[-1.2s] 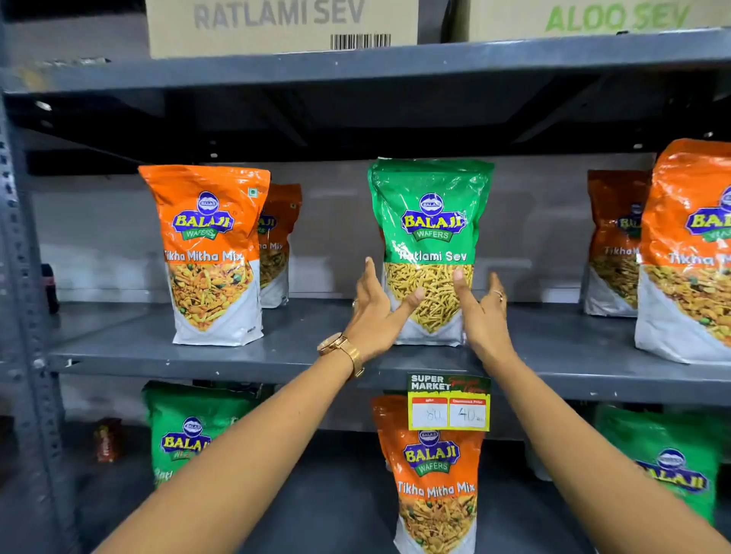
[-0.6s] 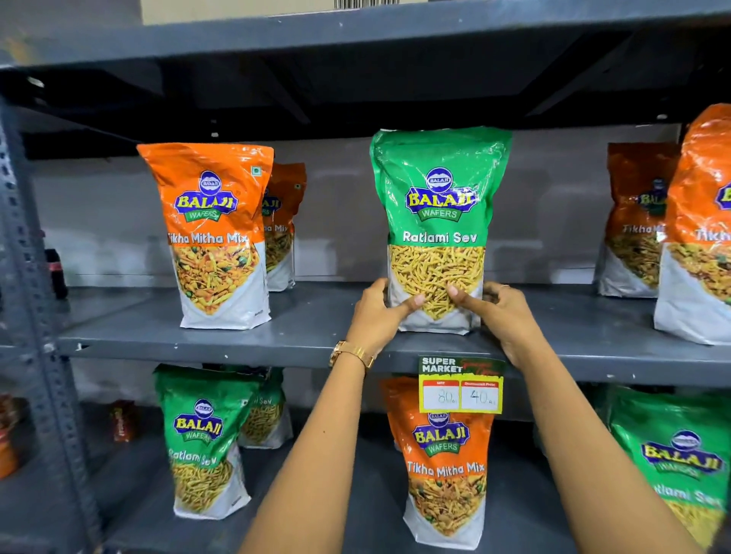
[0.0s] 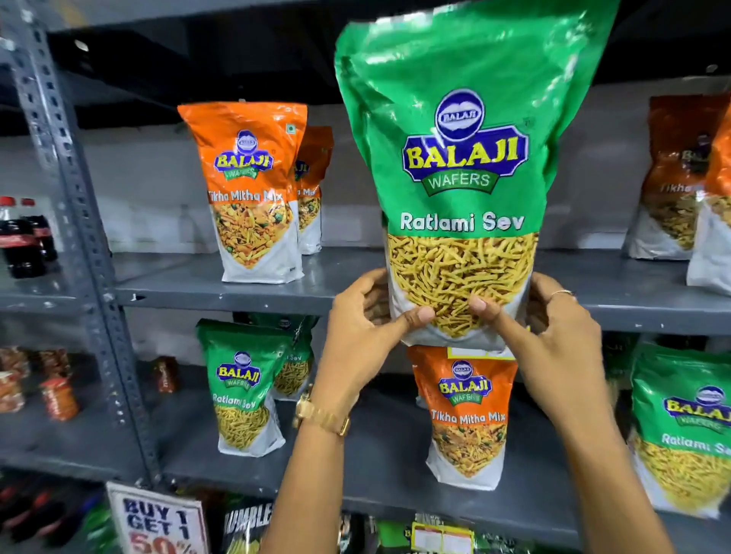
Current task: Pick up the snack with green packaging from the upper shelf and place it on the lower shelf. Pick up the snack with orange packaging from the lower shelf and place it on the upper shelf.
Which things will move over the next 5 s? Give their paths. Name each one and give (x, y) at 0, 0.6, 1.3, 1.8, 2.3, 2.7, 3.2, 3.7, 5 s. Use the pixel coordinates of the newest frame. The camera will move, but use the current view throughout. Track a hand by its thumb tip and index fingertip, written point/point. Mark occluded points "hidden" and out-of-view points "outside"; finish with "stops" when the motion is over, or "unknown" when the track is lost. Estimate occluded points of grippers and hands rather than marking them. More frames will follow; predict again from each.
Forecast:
green Balaji Ratlami Sev snack bag: (463, 194) (387, 414) (364, 394) stops
orange Balaji Tikha Mitha Mix snack bag: (466, 411) (466, 411) (466, 411) (466, 411) (476, 407) (501, 440) (505, 480) (516, 206) (465, 204)
left hand: (434, 314)/(413, 274) (361, 481)/(340, 437) (352, 446)/(337, 427) (395, 449)/(376, 430) (482, 453)/(452, 417) (492, 502)/(469, 449) outside/(463, 492) (496, 312)/(463, 253) (447, 254)/(412, 215)
right hand: (474, 300)/(488, 279) (387, 485)/(409, 456) (372, 445)/(390, 429) (450, 447)/(466, 448) (481, 451)/(502, 426) (510, 493)/(529, 470) outside/(540, 529) (543, 299)/(552, 271) (499, 240)/(532, 220)

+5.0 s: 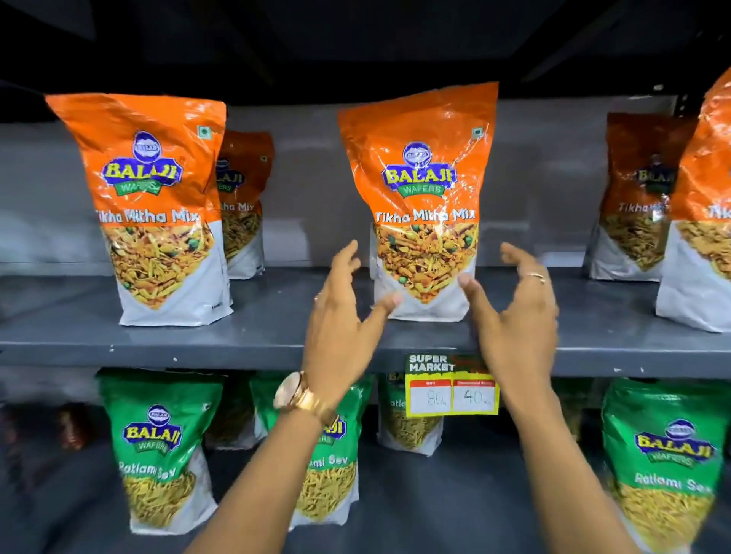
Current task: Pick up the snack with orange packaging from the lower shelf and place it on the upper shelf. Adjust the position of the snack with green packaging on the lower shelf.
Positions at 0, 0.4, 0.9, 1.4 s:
green Balaji Ratlami Sev snack bag: (321, 451) (321, 451) (336, 444) (432, 451)
left hand: (403, 292)/(360, 242) (290, 450)/(280, 429) (342, 481)/(311, 468) (430, 495)/(392, 473)
right hand: (463, 274)/(499, 248) (361, 483)/(361, 476) (343, 480)/(366, 464) (438, 491)/(459, 485)

